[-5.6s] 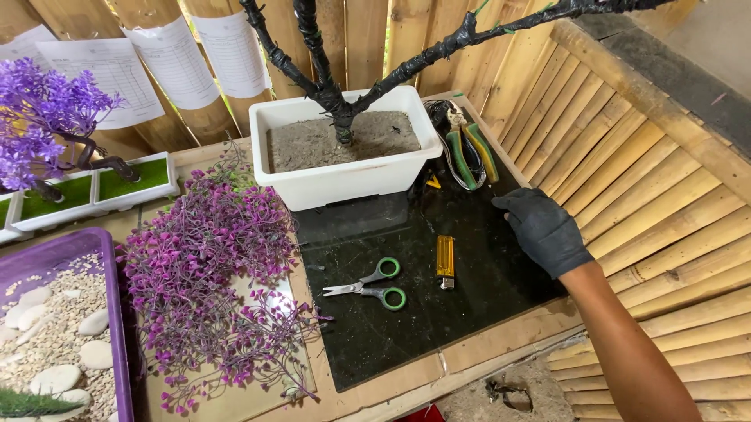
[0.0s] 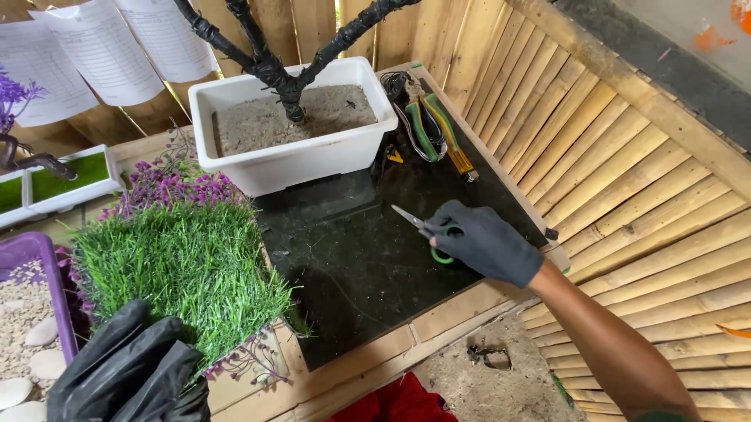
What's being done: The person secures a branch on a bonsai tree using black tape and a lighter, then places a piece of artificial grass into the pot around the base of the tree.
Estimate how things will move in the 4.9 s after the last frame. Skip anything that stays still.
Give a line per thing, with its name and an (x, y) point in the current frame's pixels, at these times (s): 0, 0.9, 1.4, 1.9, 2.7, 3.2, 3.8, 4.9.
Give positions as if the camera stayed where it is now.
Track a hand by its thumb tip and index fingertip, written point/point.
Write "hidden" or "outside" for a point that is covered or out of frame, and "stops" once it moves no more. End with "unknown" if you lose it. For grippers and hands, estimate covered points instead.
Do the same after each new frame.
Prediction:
green-handled scissors: (429, 231) (437, 182) (410, 175) (416, 181) stops
piece of artificial grass: hidden hidden hidden (279, 239) (512, 252) (749, 181) (612, 180) (580, 176)
right hand: (428, 239)/(435, 227) (437, 180)/(446, 175) (415, 166)/(419, 156) (373, 295)/(352, 237) (565, 224)/(577, 197) outside (647, 169)/(661, 156) (623, 172)/(624, 162)

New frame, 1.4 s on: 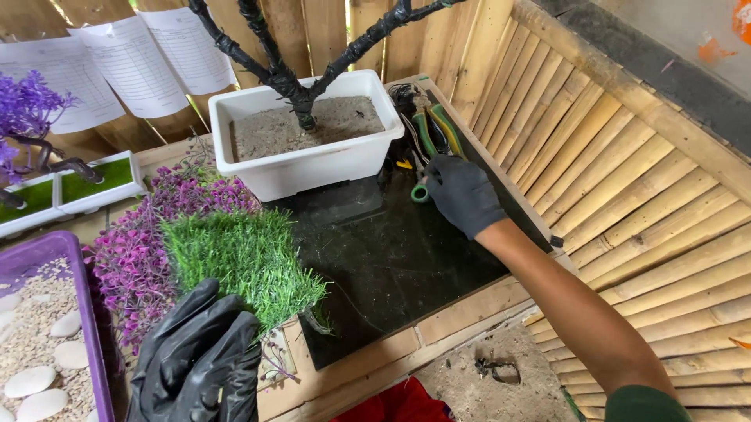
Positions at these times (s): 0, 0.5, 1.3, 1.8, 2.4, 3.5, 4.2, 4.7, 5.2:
piece of artificial grass: hidden (300, 237) (518, 258) outside (621, 191) (588, 187) (535, 258) (520, 261) (535, 204)
right hand: (425, 175)/(429, 165) (383, 296)/(363, 242) (572, 231)/(583, 205) outside (655, 180)/(670, 167) (630, 183)/(632, 172) (606, 226)/(604, 202) (548, 247)/(547, 230) (553, 190)/(553, 178)

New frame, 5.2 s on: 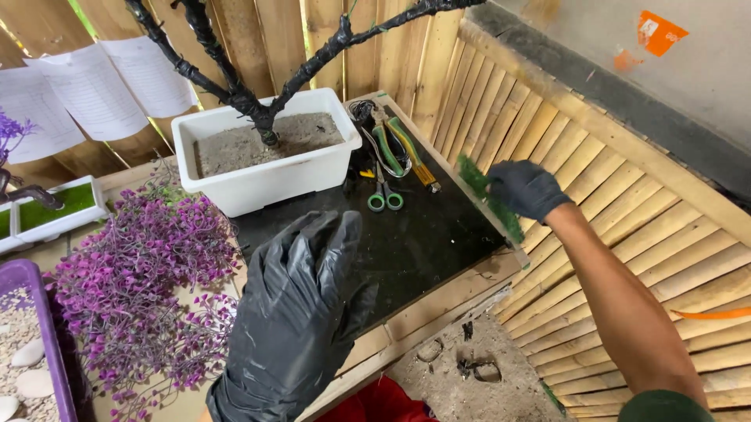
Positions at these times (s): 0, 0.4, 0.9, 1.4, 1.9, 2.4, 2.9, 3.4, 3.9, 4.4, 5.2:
piece of artificial grass: (487, 197) (501, 188) (514, 175) (469, 138) (362, 60) (257, 106) (261, 106) (255, 106) (257, 119) (260, 115) (269, 123)
left hand: (370, 264)/(359, 188) (377, 284)/(367, 216) (369, 286)/(357, 221) (342, 230)/(323, 160) (169, 131)/(170, 116) (200, 89)/(179, 61) (196, 97)/(185, 63) (218, 107)/(185, 78) (215, 114)/(191, 95) (236, 113)/(217, 86) (202, 127)/(220, 109)
right hand: (500, 183)/(500, 172) (497, 193)/(500, 179) (514, 177)/(516, 180) (513, 130)/(520, 127) (374, 24)/(391, 38) (250, 65)/(242, 51) (282, 86)/(276, 50) (272, 84)/(261, 57) (277, 97)/(266, 82) (284, 88)/(265, 73) (295, 103)/(279, 89)

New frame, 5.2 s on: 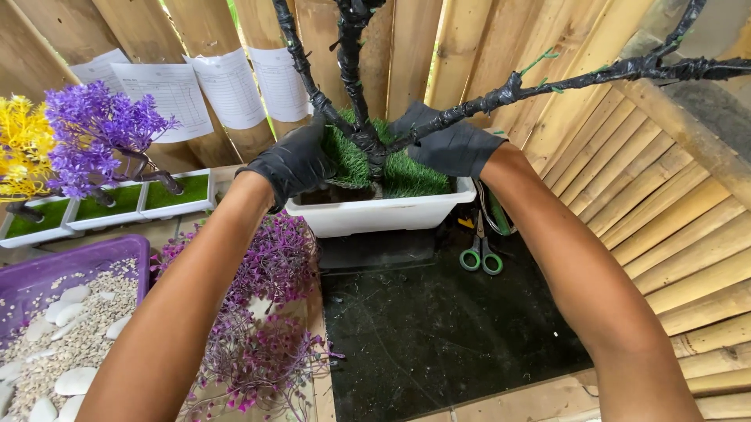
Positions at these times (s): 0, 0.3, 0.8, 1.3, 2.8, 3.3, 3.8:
piece of artificial grass: (381, 162) (381, 167) (383, 174) (374, 175) (370, 176) (373, 171) (371, 164)
left hand: (317, 154)/(337, 138) (325, 175)/(311, 174) (357, 182)/(362, 143) (362, 187)/(364, 159) (366, 187)/(365, 161) (350, 194)/(354, 185) (358, 202)/(347, 202)
right hand: (412, 145)/(400, 127) (404, 159)/(408, 149) (404, 153)/(425, 146) (381, 184)/(396, 154) (386, 188)/(388, 161) (392, 181)/(390, 176) (404, 199)/(402, 188)

